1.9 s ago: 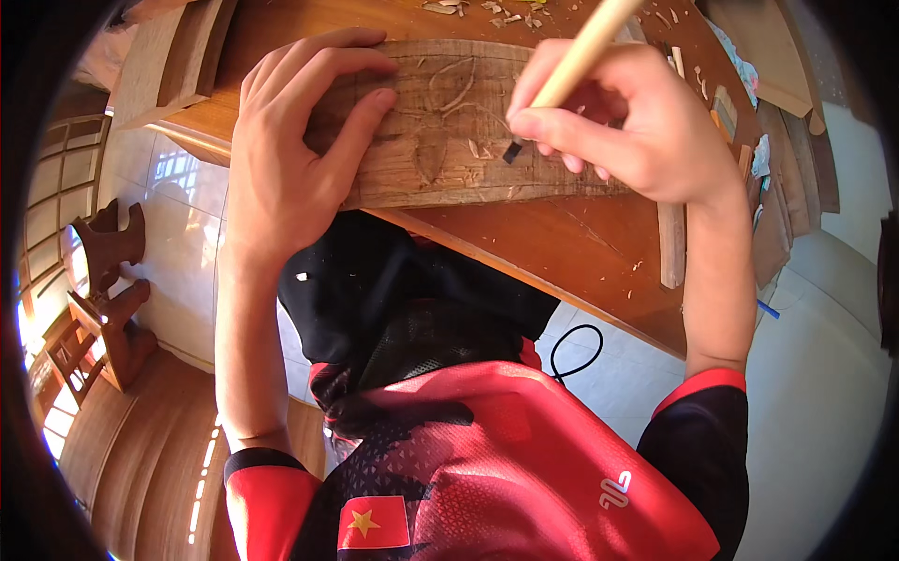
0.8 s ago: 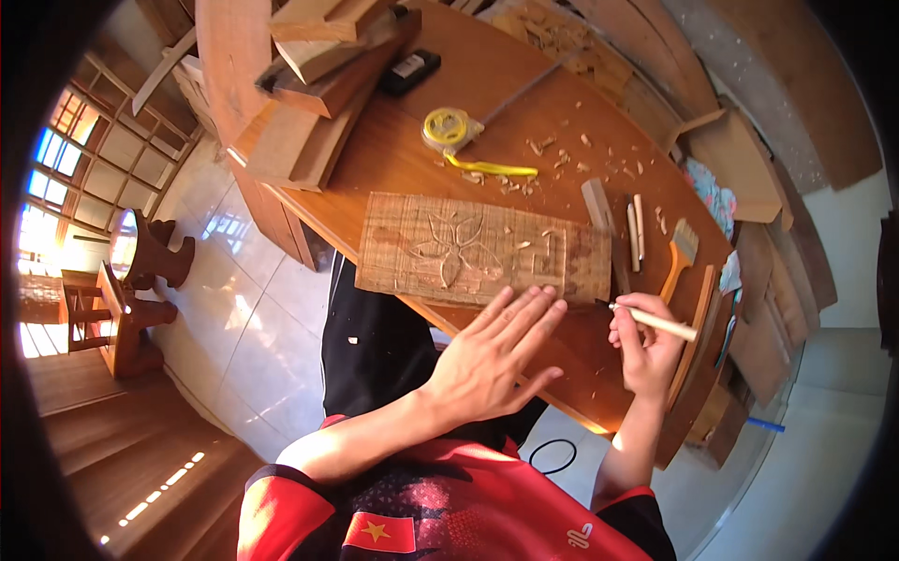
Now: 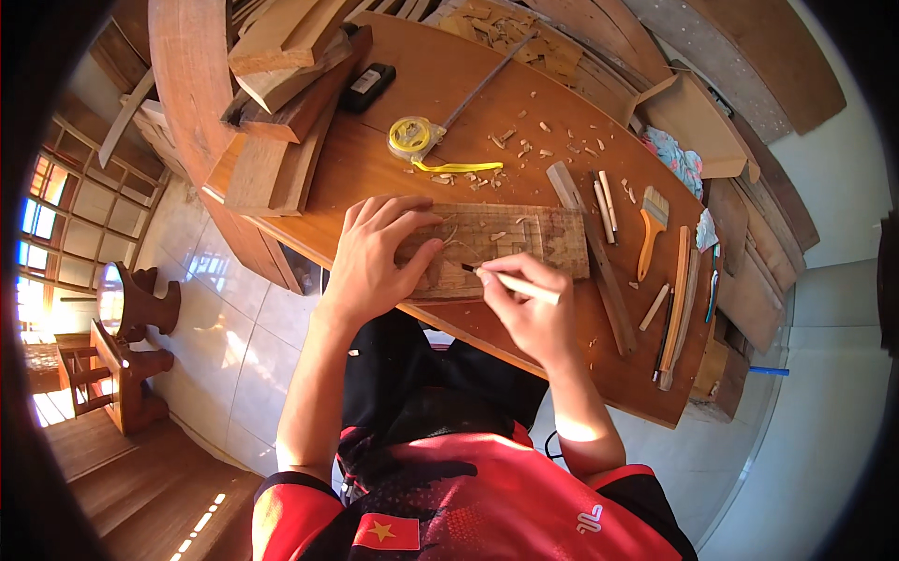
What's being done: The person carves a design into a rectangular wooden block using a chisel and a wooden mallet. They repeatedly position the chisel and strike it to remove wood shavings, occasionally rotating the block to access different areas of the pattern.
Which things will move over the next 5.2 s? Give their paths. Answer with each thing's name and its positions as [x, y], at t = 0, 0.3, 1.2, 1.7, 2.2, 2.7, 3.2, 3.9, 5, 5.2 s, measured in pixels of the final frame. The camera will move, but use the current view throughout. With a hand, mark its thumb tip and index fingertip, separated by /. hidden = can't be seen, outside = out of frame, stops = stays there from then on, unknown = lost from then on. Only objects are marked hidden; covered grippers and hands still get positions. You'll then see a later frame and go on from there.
small chisel with pale wooden handle: [514, 283] [515, 269] [518, 296] [555, 278] [557, 285] [556, 289] [548, 284] [547, 282] [545, 279] [552, 264]
left hand: [436, 244]/[433, 220] [434, 246]/[430, 224] [425, 242]/[428, 222] [439, 284]/[470, 265] [456, 278]/[462, 263] [396, 173]/[398, 174] [428, 298]/[462, 270] [458, 327]/[466, 273] [412, 233]/[408, 197] [409, 216]/[409, 190]
right hand: [485, 277]/[489, 273] [489, 268]/[493, 265] [490, 285]/[485, 276] [536, 272]/[531, 263] [540, 285]/[534, 270] [538, 287]/[535, 271] [529, 290]/[533, 273] [534, 289]/[534, 273] [543, 285]/[538, 275] [549, 269]/[544, 254]

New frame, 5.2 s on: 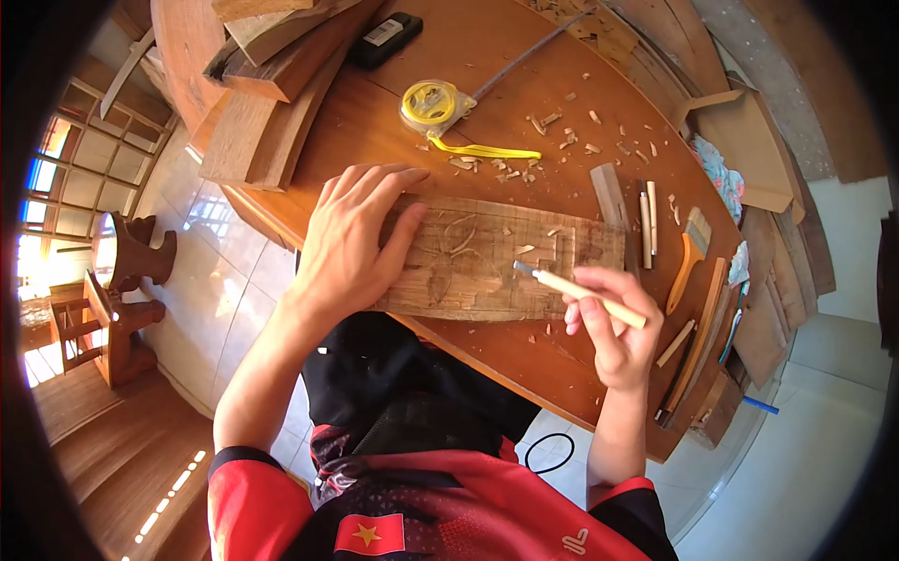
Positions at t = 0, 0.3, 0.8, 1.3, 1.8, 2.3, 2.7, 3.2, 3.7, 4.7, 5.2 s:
small chisel with pale wooden handle: [583, 295] [578, 283] [573, 289] [571, 293] [577, 293] [601, 287] [564, 249] [514, 194] [457, 164] [537, 187] [534, 195]
small chisel with pale wooden handle: [646, 227] [646, 227] [646, 227] [646, 227] [646, 227] [646, 227] [646, 227] [646, 227] [646, 227] [641, 215] [709, 326]
left hand: [414, 210]/[418, 176] [417, 211]/[416, 188] [419, 213]/[414, 189] [421, 212]/[414, 188] [413, 211]/[411, 185] [554, 300]/[571, 263] [526, 275]/[525, 263] [498, 239]/[496, 220] [436, 195]/[435, 182] [511, 178]/[513, 156] [431, 316]/[481, 209]
right hand: [578, 300]/[575, 280] [583, 283]/[573, 271] [575, 287]/[567, 275] [573, 291]/[567, 280] [579, 290]/[573, 280] [600, 268]/[585, 278] [641, 304]/[659, 286] [623, 286]/[646, 252] [664, 313]/[677, 301] [646, 236]/[649, 238] [699, 338]/[705, 323]

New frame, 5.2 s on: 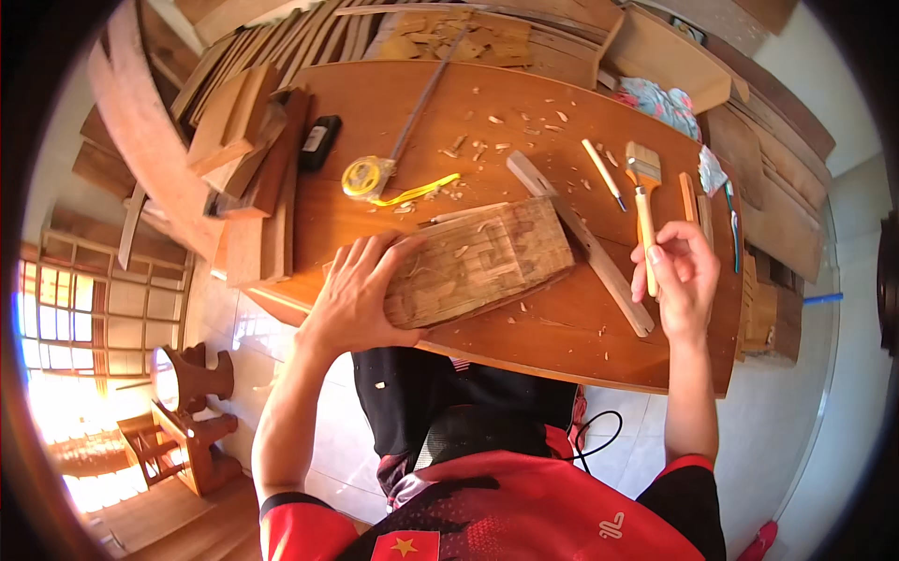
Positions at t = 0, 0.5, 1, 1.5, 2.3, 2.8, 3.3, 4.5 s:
carved rectangular wooden block: [457, 266] [459, 281] [451, 309] stops
small chisel with pale wooden handle: [646, 236] [542, 279] [553, 294] [517, 264] [481, 243] [479, 238] [471, 231] [475, 238]
long wooden stick mallet: [584, 241] [584, 241] [584, 241] [584, 241] [584, 241] [584, 241] [597, 225] [614, 201]
left hand: [417, 332]/[414, 238] [469, 344]/[424, 278] [409, 228]/[411, 220] [408, 303]/[415, 287] [475, 268]/[480, 247] [472, 270]/[474, 257] [467, 263]/[466, 251] [471, 266]/[466, 251]
right hand: [651, 252]/[651, 236] [552, 296]/[544, 270] [563, 293]/[560, 277] [534, 260]/[523, 252] [488, 244]/[483, 232] [535, 214]/[531, 197] [603, 246]/[617, 230] [617, 196]/[607, 183]

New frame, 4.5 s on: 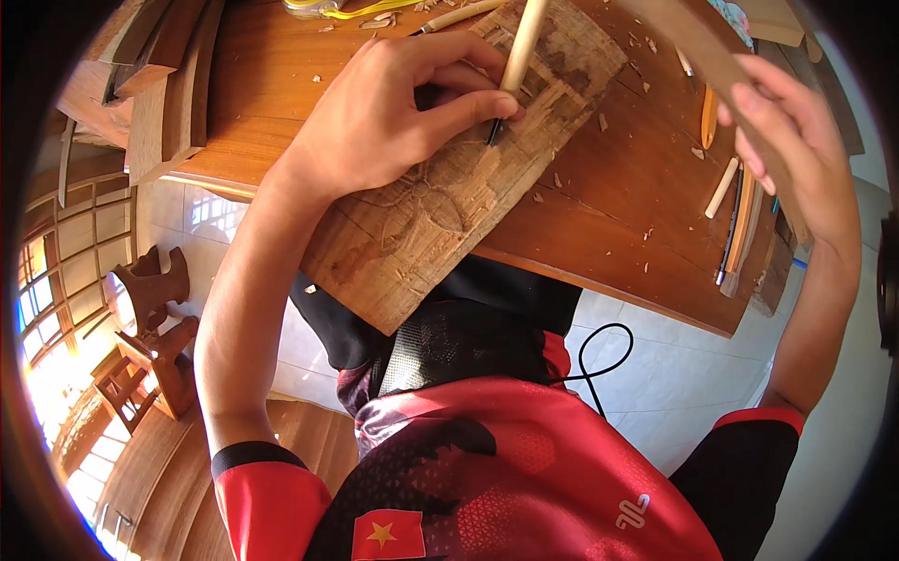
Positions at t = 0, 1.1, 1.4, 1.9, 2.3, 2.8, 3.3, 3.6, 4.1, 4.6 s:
small chisel with pale wooden handle: [520, 59] [527, 70] [536, 68] [517, 69] [508, 70] [504, 70] [507, 73] [508, 73] [513, 72] [523, 74]
long wooden stick mallet: [733, 84] [703, 89] [698, 101] [719, 113] [730, 111] [735, 109] [744, 95] [753, 90] [738, 95] [734, 97]
left hand: [500, 105]/[488, 83] [505, 116]/[495, 91] [498, 121]/[488, 102] [506, 102]/[491, 86] [495, 102]/[491, 88] [491, 98]/[490, 76] [499, 100]/[489, 84] [497, 103]/[488, 85] [499, 108]/[489, 87] [503, 111]/[497, 84]
right hand: [747, 82]/[714, 57] [718, 84]/[686, 78] [716, 110]/[686, 109] [740, 129]/[705, 118] [745, 123]/[708, 108] [747, 119]/[709, 95] [736, 79]/[704, 52] [728, 55]/[697, 32] [722, 55]/[692, 36] [720, 79]/[687, 61]

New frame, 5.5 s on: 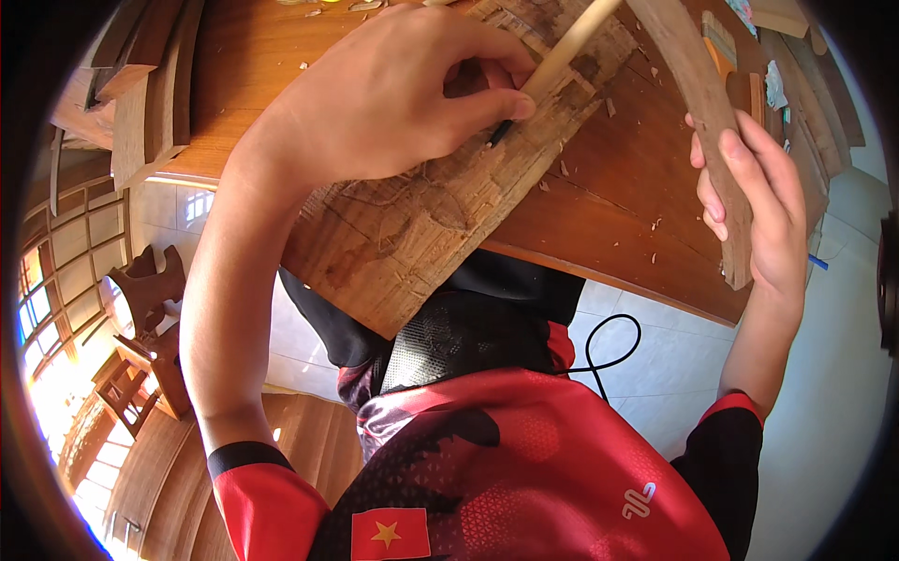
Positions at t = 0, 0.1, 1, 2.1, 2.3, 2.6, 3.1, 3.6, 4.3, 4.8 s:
small chisel with pale wooden handle: [559, 59] [566, 61] [582, 52] [609, 129] [609, 137] [601, 144] [598, 146] [597, 141] [593, 137] [586, 136]
long wooden stick mallet: [707, 105] [738, 106] [715, 130] [704, 238] [718, 252] [689, 249] [679, 252] [672, 250] [696, 252] [672, 250]
left hand: [529, 102]/[513, 80] [532, 104]/[513, 81] [532, 98]/[526, 78] [545, 139]/[574, 118] [539, 136]/[567, 121] [545, 140]/[565, 125] stops
right hand: [737, 130]/[695, 114] [745, 123]/[701, 106] [734, 179]/[690, 157] [668, 316]/[645, 281] [680, 324]/[656, 287] [650, 337]/[631, 305] [656, 327]/[632, 300] [654, 326]/[626, 302] [672, 321]/[637, 294] [664, 321]/[630, 297]

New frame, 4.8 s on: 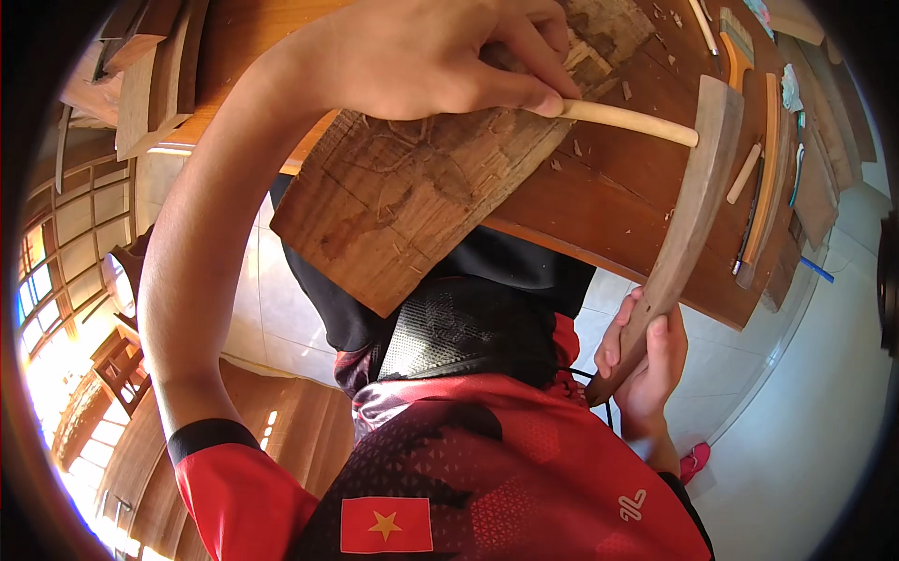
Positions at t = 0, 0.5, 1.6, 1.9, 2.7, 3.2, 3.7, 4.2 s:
small chisel with pale wooden handle: [601, 114] [599, 114] [594, 113] [591, 113] [588, 111] [585, 108] [579, 106] [580, 101]
long wooden stick mallet: [684, 241] [687, 237] [710, 235] [694, 221] [688, 221] [701, 238] [677, 215] [697, 219]
left hand: [554, 113]/[574, 100] [549, 116]/[572, 102] [538, 114]/[556, 94] [543, 113]/[564, 94] [532, 108]/[552, 91] [532, 112]/[558, 92] [533, 106]/[557, 87] [523, 100]/[547, 83]
right hand: [674, 315]/[639, 289] [674, 317]/[640, 288] [690, 300]/[652, 271] [695, 295]/[656, 265] [686, 293]/[647, 268] [671, 303]/[638, 279] [678, 287]/[643, 260] [690, 278]/[650, 251]

